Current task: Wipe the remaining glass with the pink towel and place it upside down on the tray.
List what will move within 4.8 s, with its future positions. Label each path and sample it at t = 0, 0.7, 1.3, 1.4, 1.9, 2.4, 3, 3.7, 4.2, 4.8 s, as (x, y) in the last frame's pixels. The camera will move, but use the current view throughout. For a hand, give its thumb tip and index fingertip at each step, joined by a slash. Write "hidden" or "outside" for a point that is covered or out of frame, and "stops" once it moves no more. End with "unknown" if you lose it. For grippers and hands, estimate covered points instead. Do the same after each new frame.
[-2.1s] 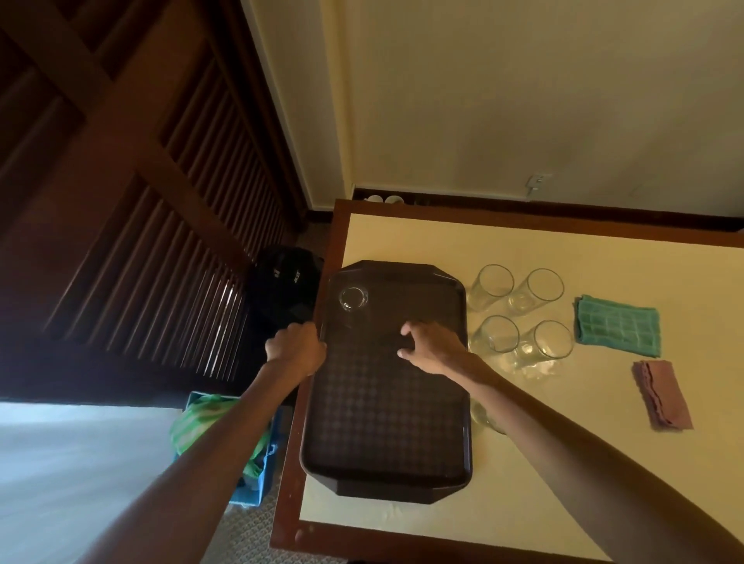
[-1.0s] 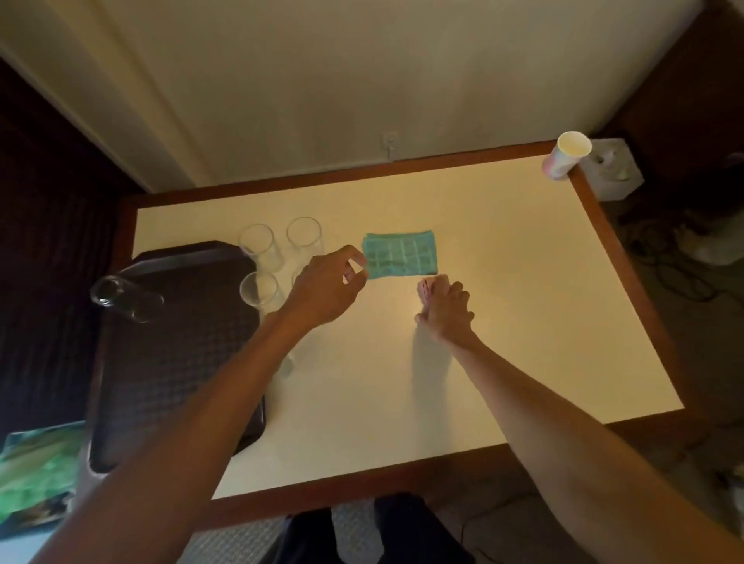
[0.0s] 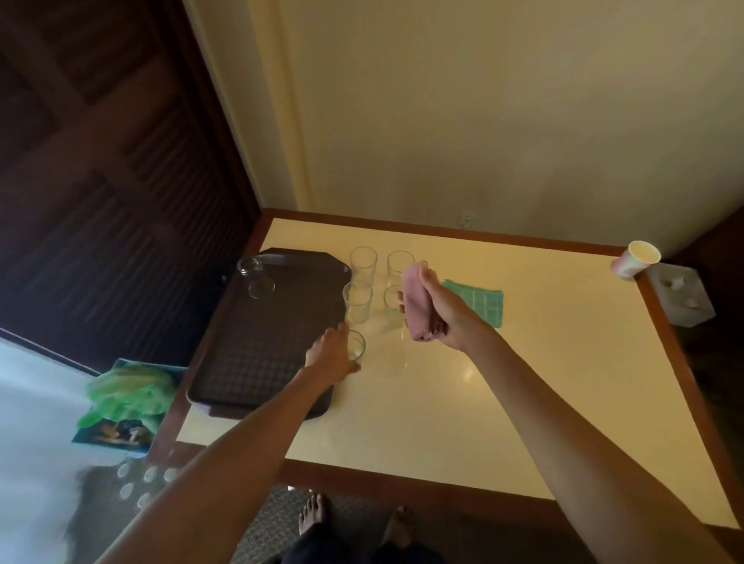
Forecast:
pink towel: (420, 302) (391, 236) (379, 200) (374, 195) (381, 175) (373, 144) (407, 81) (385, 96) (394, 55) (407, 39)
clear drinking glass: (351, 348) (334, 217) (329, 145) (339, 149) (360, 143) (367, 111) (391, 86) (386, 54) (380, 50) (392, 41)
left hand: (361, 372)/(343, 332) (335, 209)/(322, 187) (339, 108)/(337, 111) (349, 110)/(346, 112) (372, 95)/(372, 125) (350, 60)/(385, 104) (383, 32)/(423, 57) outside/(394, 27) outside/(402, 18) outside
right hand: (420, 268)/(404, 285) (366, 211)/(371, 243) (397, 193)/(388, 177) (401, 177)/(380, 173) (400, 129)/(382, 143) (399, 90)/(357, 116) (433, 21)/(400, 45) (407, 12)/(358, 70) outside/(363, 21) outside/(373, 10)

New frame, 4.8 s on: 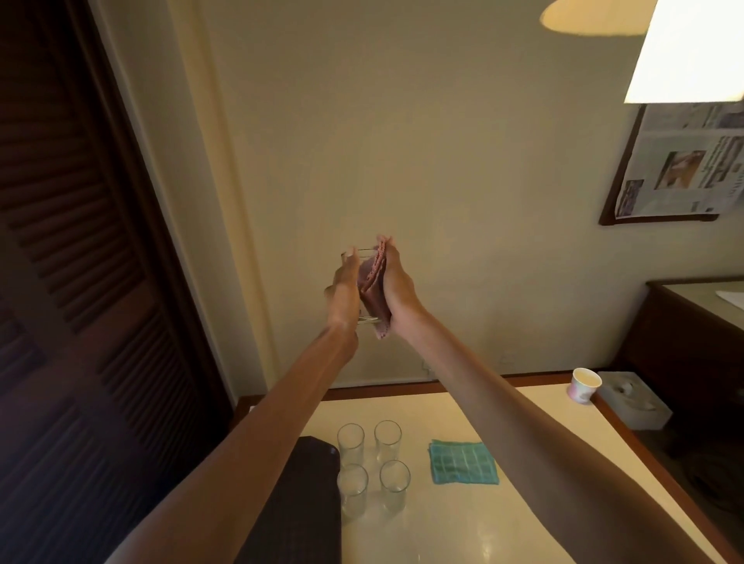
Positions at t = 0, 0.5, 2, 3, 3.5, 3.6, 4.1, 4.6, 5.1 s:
pink towel: (375, 287) (368, 282) (363, 295) (361, 264) (370, 265) (363, 276) (375, 259) (363, 253) (353, 281)
clear drinking glass: (364, 286) (358, 286) (352, 266) (358, 261) (357, 254) (352, 252) (366, 258) (351, 268) (352, 270)
left hand: (348, 246)/(375, 262) (337, 261)/(369, 271) (344, 235)/(340, 238) (335, 236)/(362, 251) (343, 211)/(359, 233) (338, 213)/(350, 241) (354, 222)/(380, 247) (331, 246)/(369, 256) (332, 242)/(352, 274)
right hand: (385, 242)/(351, 275) (378, 240)/(357, 270) (372, 240)/(339, 283) (351, 248)/(372, 239) (384, 213)/(347, 253) (368, 229)/(339, 263) (382, 208)/(351, 243) (358, 232)/(367, 234) (357, 248)/(355, 271)

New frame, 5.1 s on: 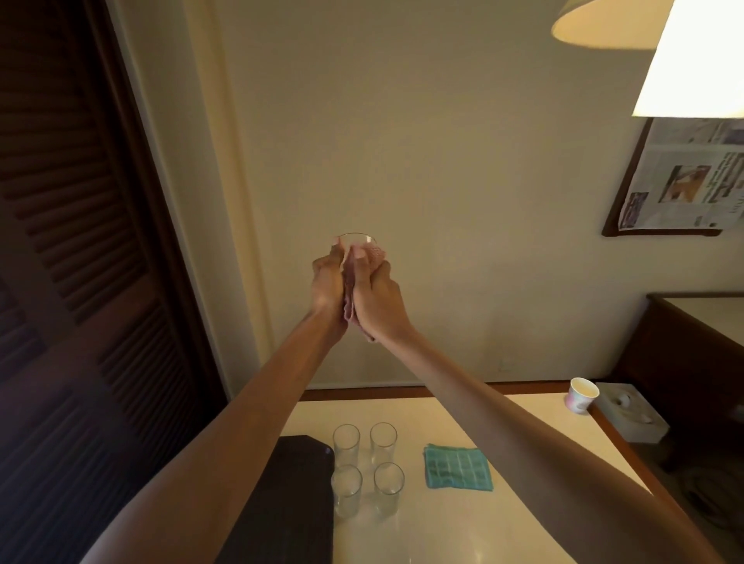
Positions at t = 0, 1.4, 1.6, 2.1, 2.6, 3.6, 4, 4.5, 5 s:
pink towel: (356, 281) (352, 250) (363, 248) (355, 238) (349, 244) (367, 259) (365, 234) (347, 248) (344, 289)
clear drinking glass: (355, 271) (350, 256) (354, 261) (345, 257) (344, 247) (360, 250) (354, 252) (342, 254) (338, 262)
left hand: (336, 242)/(355, 274) (324, 232)/(359, 257) (329, 231)/(369, 244) (328, 232)/(362, 246) (327, 220)/(355, 242) (355, 213)/(377, 245) (332, 224)/(370, 238) (326, 226)/(353, 242) (322, 234)/(350, 253)
right hand: (360, 249)/(358, 272) (348, 228)/(358, 233) (372, 210)/(355, 234) (349, 212)/(354, 221) (339, 225)/(355, 221) (385, 209)/(354, 232) (368, 199)/(357, 220) (344, 218)/(350, 228) (347, 238)/(331, 260)

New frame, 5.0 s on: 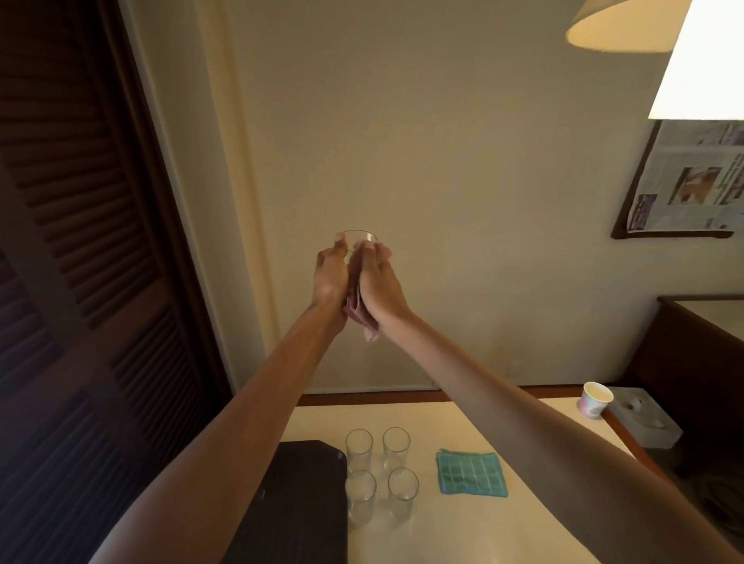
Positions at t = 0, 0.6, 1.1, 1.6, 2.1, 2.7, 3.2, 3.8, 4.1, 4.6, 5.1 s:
pink towel: (362, 293) (359, 308) (377, 303) (402, 305) (414, 311) (442, 323) (469, 347) (495, 418) (512, 472) (521, 525) (514, 505)
clear drinking glass: (356, 266) (351, 248) (356, 268) (365, 275) (372, 286) (409, 297) (445, 322) (463, 393) (472, 453) (467, 535) (473, 546)
left hand: (340, 239)/(367, 257) (349, 220)/(343, 229) (364, 243)/(345, 265) (365, 253)/(351, 264) (368, 259)/(356, 270) (392, 271)/(381, 281) (422, 292)/(410, 311) (456, 367)/(427, 365) (471, 431)/(441, 423) (478, 541)/(449, 515) (485, 553)/(455, 513)
right hand: (365, 242)/(348, 264) (375, 250)/(342, 274) (390, 259)/(376, 277) (395, 253)/(372, 291) (397, 260)/(381, 308) (425, 272)/(414, 315) (451, 294)/(437, 335) (484, 371)/(480, 401) (504, 426)/(494, 457) (514, 483)/(514, 502) (506, 475)/(502, 480)

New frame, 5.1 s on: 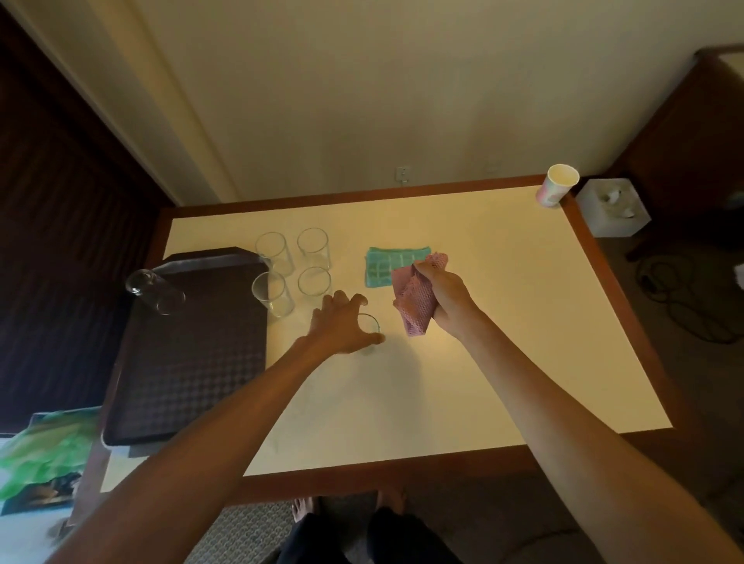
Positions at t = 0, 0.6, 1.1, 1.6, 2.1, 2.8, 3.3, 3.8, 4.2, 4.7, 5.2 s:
pink towel: (416, 294) (386, 192) (356, 172) (351, 151) (346, 165) (375, 202) (397, 266) (394, 328) (384, 317) (345, 220) (268, 103)
clear drinking glass: (366, 331) (359, 336) (359, 336) (359, 336) (359, 336) (359, 336) (359, 336) (360, 335) (356, 315) (302, 213) (252, 94)
left hand: (382, 335)/(363, 304) (353, 217)/(357, 222) (318, 130)/(322, 147) (320, 136)/(315, 121) (324, 176)/(321, 158) (339, 172)/(347, 165) (352, 269)/(348, 250) (375, 368)/(351, 318) (372, 340)/(356, 310) (326, 244)/(327, 186) (218, 45)/(243, 89)
right hand: (411, 267)/(409, 272) (395, 160)/(393, 163) (365, 133)/(370, 142) (359, 140)/(386, 107) (359, 163)/(366, 159) (351, 192)/(361, 205) (386, 264)/(391, 274) (384, 315)/(390, 335) (376, 304)/(389, 327) (325, 211)/(338, 234) (263, 94)/(287, 106)

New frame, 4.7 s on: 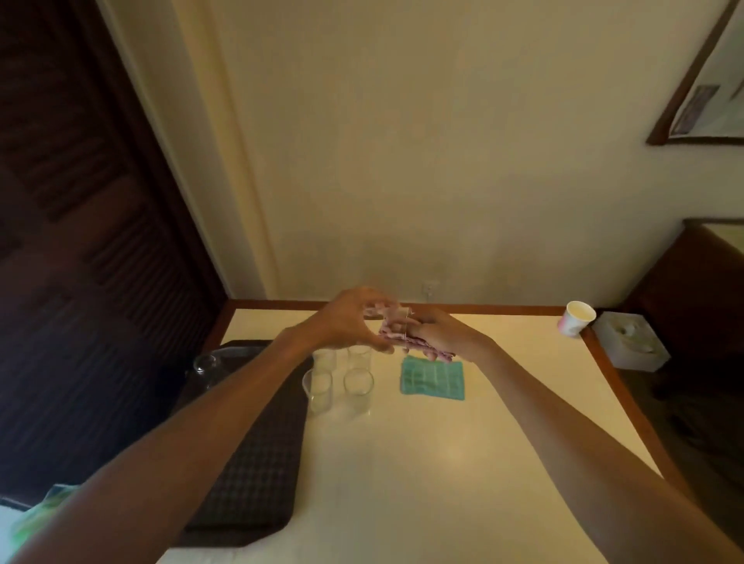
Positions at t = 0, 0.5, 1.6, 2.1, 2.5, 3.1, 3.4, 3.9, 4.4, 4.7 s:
pink towel: (407, 333) (370, 248) (338, 205) (348, 204) (347, 196) (341, 199) (353, 207) (348, 197) stops
clear drinking glass: (378, 324) (363, 244) (330, 203) (334, 192) (332, 187) (330, 193) (338, 186) (339, 191) (330, 191) (337, 197)
left hand: (393, 351)/(395, 304) (345, 213)/(355, 238) (330, 172)/(350, 197) (324, 161)/(328, 170) (327, 152)/(328, 168) (327, 168)/(337, 181) (325, 152)/(327, 172) (326, 145)/(331, 172) (321, 139)/(335, 169) (321, 163)/(322, 178)
right hand: (394, 324)/(398, 343) (369, 244)/(381, 250) (361, 185)/(364, 189) (349, 205)/(354, 218) (362, 200)/(370, 197) (371, 190)/(373, 174) (329, 175)/(339, 224) (376, 206)/(370, 194) (357, 195)/(366, 209) (367, 205)/(373, 201)

